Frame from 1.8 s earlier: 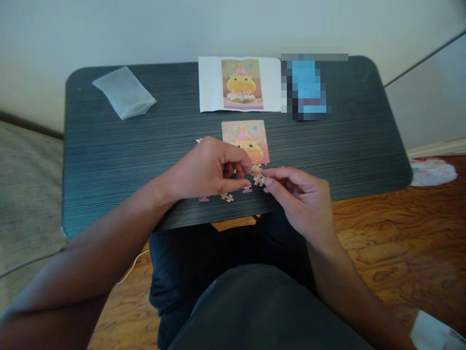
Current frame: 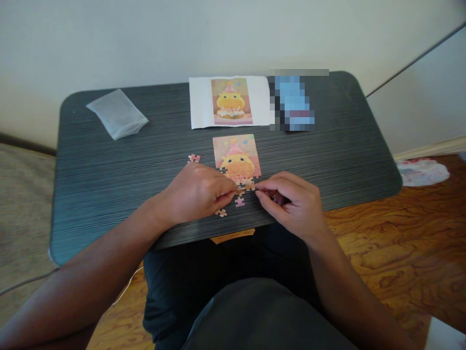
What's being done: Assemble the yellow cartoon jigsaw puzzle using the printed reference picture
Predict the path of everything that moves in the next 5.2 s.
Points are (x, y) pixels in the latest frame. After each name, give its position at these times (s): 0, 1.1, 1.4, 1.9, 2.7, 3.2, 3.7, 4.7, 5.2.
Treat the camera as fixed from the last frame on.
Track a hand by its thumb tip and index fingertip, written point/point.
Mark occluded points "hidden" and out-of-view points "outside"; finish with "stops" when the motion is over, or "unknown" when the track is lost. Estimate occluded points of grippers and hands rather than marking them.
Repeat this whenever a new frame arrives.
left hand: (233, 191)/(229, 196) (235, 191)/(226, 200) (234, 190)/(227, 199) (233, 190)/(225, 198) (231, 187)/(228, 197) (237, 191)/(235, 194) (226, 177)/(231, 178) (240, 192)/(236, 190) (239, 195)/(235, 195)
right hand: (261, 193)/(257, 191) (252, 196)/(245, 191) (252, 196)/(244, 191) (252, 196)/(244, 191) (253, 196)/(244, 190) (252, 197)/(243, 189) (260, 190)/(255, 188) (257, 193)/(247, 186) (256, 192)/(245, 185)

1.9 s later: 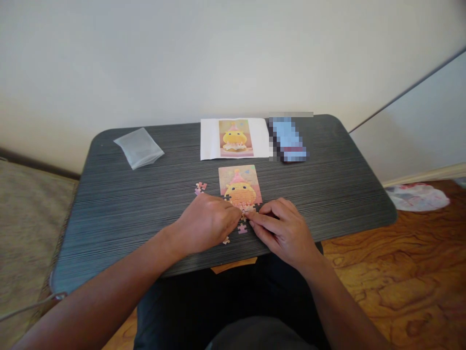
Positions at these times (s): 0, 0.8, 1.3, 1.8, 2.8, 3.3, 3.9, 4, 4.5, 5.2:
left hand: (237, 216)/(229, 225) (235, 214)/(232, 223) (240, 218)/(239, 221) (230, 205)/(235, 205) (243, 219)/(240, 216) (243, 222)/(238, 221) (244, 222)/(239, 222) (244, 223)/(239, 222) (243, 223)/(237, 225) (244, 220)/(240, 219)
right hand: (255, 223)/(247, 218) (255, 223)/(247, 217) (254, 224)/(246, 216) (262, 218)/(258, 216) (259, 220)/(250, 213) (258, 219)/(248, 212) (257, 220)/(247, 214) (257, 221)/(247, 216) (258, 220)/(247, 213) (258, 218)/(248, 210)

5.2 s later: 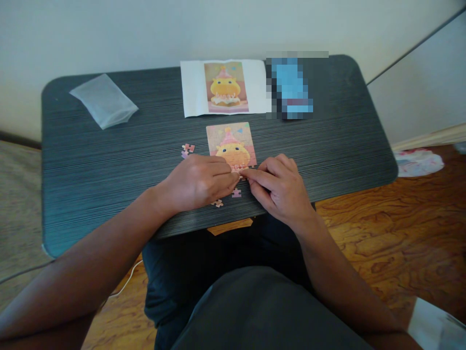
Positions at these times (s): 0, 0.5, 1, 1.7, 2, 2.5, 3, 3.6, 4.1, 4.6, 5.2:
white and tan jigsaw piece: (240, 177) (241, 177) (239, 176) (212, 152) (221, 160) (230, 178) (231, 179) (230, 179) (250, 186) (250, 194) (242, 197)
left hand: (237, 182)/(232, 182) (238, 187)/(232, 187) (240, 184)/(235, 184) (213, 149)/(209, 149) (221, 159)/(220, 161) (232, 179)/(234, 174) (232, 185)/(237, 175) (233, 181)/(239, 171) (222, 149)/(222, 149) (205, 127)/(206, 130) (220, 163)/(223, 168)
right hand: (251, 180)/(242, 173) (252, 180)/(242, 171) (253, 179)/(242, 171) (259, 177)/(248, 173) (256, 175)/(251, 167) (229, 189)/(234, 185) (224, 188)/(237, 186) (225, 191)/(233, 181) (255, 193)/(250, 183) (256, 201)/(248, 191) (248, 204)/(243, 192)

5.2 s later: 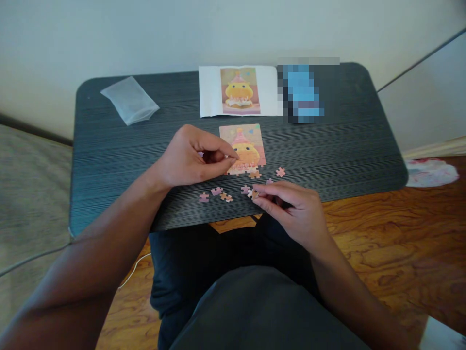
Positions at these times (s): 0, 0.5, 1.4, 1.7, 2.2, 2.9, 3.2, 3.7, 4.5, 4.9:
white and tan jigsaw piece: (253, 193) (250, 187) (247, 186) (246, 182) (238, 179) (238, 179) (238, 178) (239, 178) (238, 178) (237, 182)
left hand: (234, 160)/(237, 165) (238, 186)/(242, 191) (241, 184)/(241, 192) (235, 183)/(232, 194) (229, 179)/(221, 190) (228, 180)/(222, 189) (230, 179)/(221, 189) (232, 179)/(223, 186) (233, 179)/(221, 187) (230, 183)/(225, 189)
right hand: (258, 200)/(253, 189) (255, 193)/(259, 190) (252, 191)/(259, 186) (253, 187)/(255, 185) (254, 184)/(252, 185) (245, 183)/(246, 179) (246, 182)/(246, 181) (247, 183)/(247, 181) (247, 182)/(246, 181) (245, 184)/(245, 185)

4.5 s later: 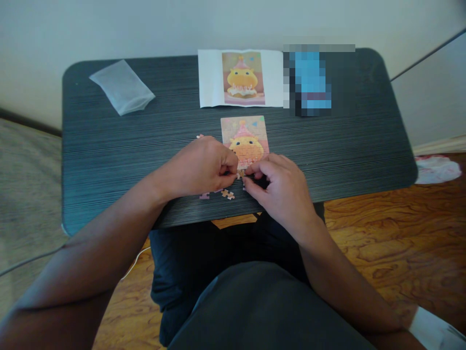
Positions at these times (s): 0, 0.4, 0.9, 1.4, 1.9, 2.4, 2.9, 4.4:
orange and cream jigsaw piece: (228, 194) (228, 194) (228, 194) (228, 194) (240, 190) (239, 174) stops
white and tan jigsaw piece: (240, 174) (239, 178) (231, 187) stops
left hand: (235, 175)/(222, 183) (231, 179)/(226, 186) (213, 181)/(213, 183) (218, 189)/(218, 194) (232, 179)/(236, 184) (233, 179)/(230, 186) (230, 174)/(224, 179) (228, 173)/(223, 181)
right hand: (249, 179)/(249, 178) (247, 181)/(248, 182) (266, 186)/(265, 190) (232, 201)/(236, 197) (249, 193)/(249, 193) (249, 177)/(248, 175) stops

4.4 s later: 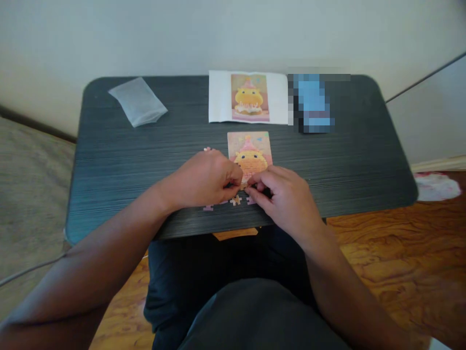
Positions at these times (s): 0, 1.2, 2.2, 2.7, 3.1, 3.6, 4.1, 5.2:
right hand: (250, 190)/(251, 189) (250, 189)/(252, 191) (253, 193)/(247, 190) (261, 189)/(254, 188) (275, 187)/(266, 187) (275, 190)/(266, 190) (275, 191)/(267, 190) (269, 189)/(264, 191)

